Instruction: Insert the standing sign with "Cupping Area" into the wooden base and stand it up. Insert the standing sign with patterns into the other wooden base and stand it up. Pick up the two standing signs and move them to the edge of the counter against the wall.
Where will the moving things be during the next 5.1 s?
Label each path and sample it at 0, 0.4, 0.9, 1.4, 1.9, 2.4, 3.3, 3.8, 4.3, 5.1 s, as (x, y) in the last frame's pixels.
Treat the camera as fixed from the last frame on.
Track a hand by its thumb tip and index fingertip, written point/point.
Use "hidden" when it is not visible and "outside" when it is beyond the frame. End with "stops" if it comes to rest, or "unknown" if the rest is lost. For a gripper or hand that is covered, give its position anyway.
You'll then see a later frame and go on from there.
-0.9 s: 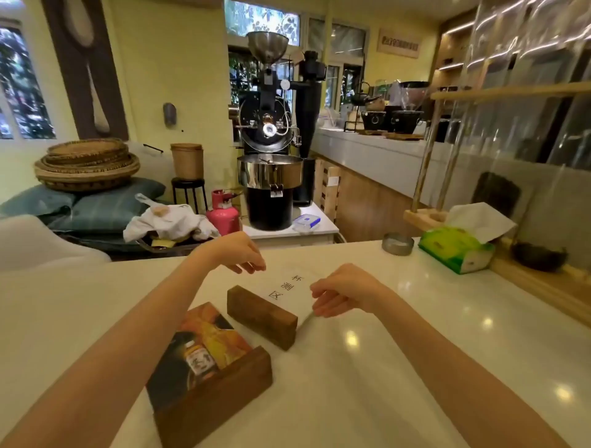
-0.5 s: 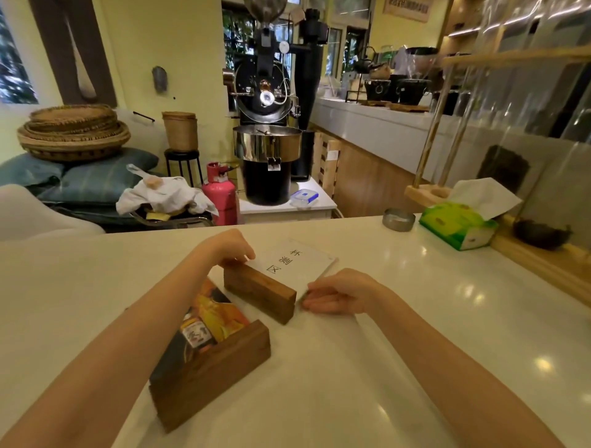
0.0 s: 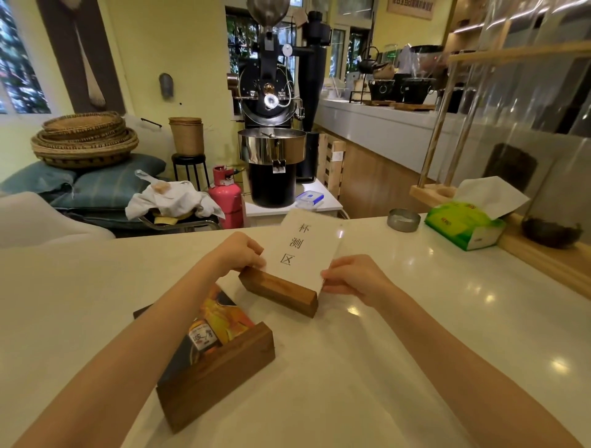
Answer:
white Chinese-text sign with wooden base: (300, 256) (304, 243) (298, 252) (299, 253) (302, 251) (302, 251) (302, 251) (302, 251) (298, 252) (303, 265)
colorful patterned sign with wooden base: (209, 342) (209, 342) (209, 342) (209, 342) (204, 336) (203, 325) (195, 294) (194, 296) (194, 293) (214, 283)
left hand: (264, 262)/(263, 253) (273, 262)/(269, 255) (269, 271)/(265, 259) (258, 272)/(248, 257) (154, 336)/(137, 347) (159, 349)/(157, 332) (151, 325)/(137, 303) (168, 345)/(158, 312) (176, 337)/(170, 317) (214, 324)/(217, 323)
right hand: (322, 278)/(322, 275) (335, 267)/(334, 256) (332, 278)/(333, 269) (323, 292)/(327, 301) (238, 310)/(244, 312) (236, 314)/(234, 307) (238, 298)/(239, 286) (304, 298)/(307, 293) (326, 290)/(326, 273) (318, 301)/(320, 297)

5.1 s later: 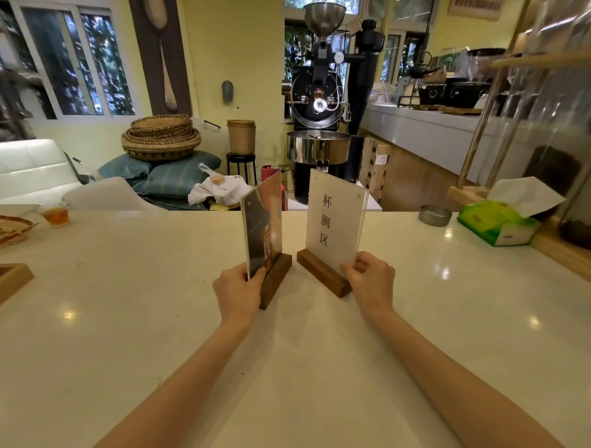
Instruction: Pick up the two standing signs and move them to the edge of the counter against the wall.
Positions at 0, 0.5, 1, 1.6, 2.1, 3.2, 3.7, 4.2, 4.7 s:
white Chinese-text sign with wooden base: (333, 231) (384, 234) (479, 233) (561, 229) outside outside stops
colorful patterned sign with wooden base: (265, 236) (334, 236) (427, 226) (512, 223) (553, 225) (559, 228) (562, 230) stops
left hand: (263, 263)/(265, 265) (345, 270)/(342, 256) (446, 264)/(429, 248) (530, 262)/(508, 239) (580, 262)/(555, 243) (578, 289)/(550, 254) (568, 288)/(550, 270) (567, 286)/(551, 272) (574, 287)/(557, 274)
right hand: (343, 261)/(345, 259) (395, 268)/(394, 266) (483, 266)/(484, 263) (557, 262)/(555, 264) outside outside outside outside outside

